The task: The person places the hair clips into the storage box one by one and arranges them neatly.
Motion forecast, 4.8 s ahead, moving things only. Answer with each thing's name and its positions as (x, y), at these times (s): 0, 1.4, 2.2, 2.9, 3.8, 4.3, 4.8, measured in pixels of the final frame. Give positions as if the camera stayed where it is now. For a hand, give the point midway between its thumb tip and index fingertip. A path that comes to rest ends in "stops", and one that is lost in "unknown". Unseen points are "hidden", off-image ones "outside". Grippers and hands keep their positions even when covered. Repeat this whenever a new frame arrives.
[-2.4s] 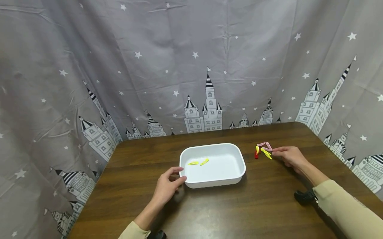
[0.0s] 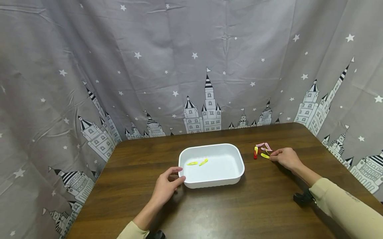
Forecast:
yellow hair clip: (265, 156) (265, 155) (266, 154) (262, 143) (251, 132) (242, 130) (234, 130)
right hand: (262, 158) (263, 157) (262, 156) (259, 145) (248, 134) (239, 132) (231, 132)

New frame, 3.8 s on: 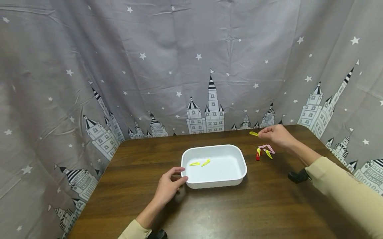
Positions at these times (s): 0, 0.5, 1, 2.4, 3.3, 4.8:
yellow hair clip: (254, 133) (245, 132) (237, 131) (213, 143) (214, 162) (214, 162)
right hand: (251, 135) (242, 133) (234, 133) (210, 143) (209, 147) (253, 139)

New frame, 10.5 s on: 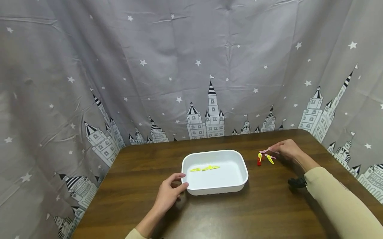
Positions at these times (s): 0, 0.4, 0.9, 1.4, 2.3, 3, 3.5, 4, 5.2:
pink hair clip: (273, 150) (270, 147) (266, 142) (261, 138) (246, 135) (231, 137) (219, 144) (211, 151) (207, 174)
right hand: (262, 149) (259, 146) (254, 141) (248, 137) (234, 134) (219, 137) (208, 145) (200, 152) (201, 155)

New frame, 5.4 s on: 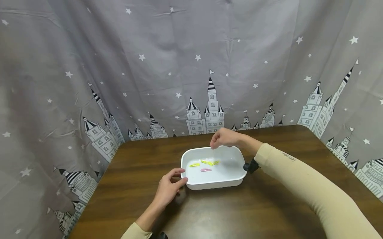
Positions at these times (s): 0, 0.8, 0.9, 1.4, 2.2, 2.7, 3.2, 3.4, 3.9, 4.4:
right hand: (205, 148) (230, 139) (233, 139) (245, 141) (260, 147) (265, 149) stops

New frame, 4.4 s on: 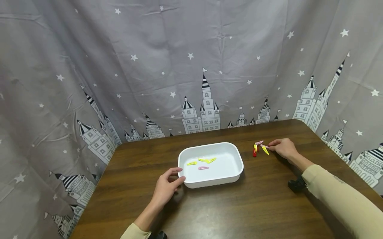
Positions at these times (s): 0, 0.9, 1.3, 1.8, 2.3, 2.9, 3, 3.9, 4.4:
pink hair clip: (266, 147) (266, 146) (266, 145) (267, 146) (266, 146) (266, 142) (265, 142) (255, 134) (246, 130)
right hand: (261, 146) (259, 146) (261, 148) (261, 148) (261, 148) (262, 144) (261, 143) (249, 136) (241, 131)

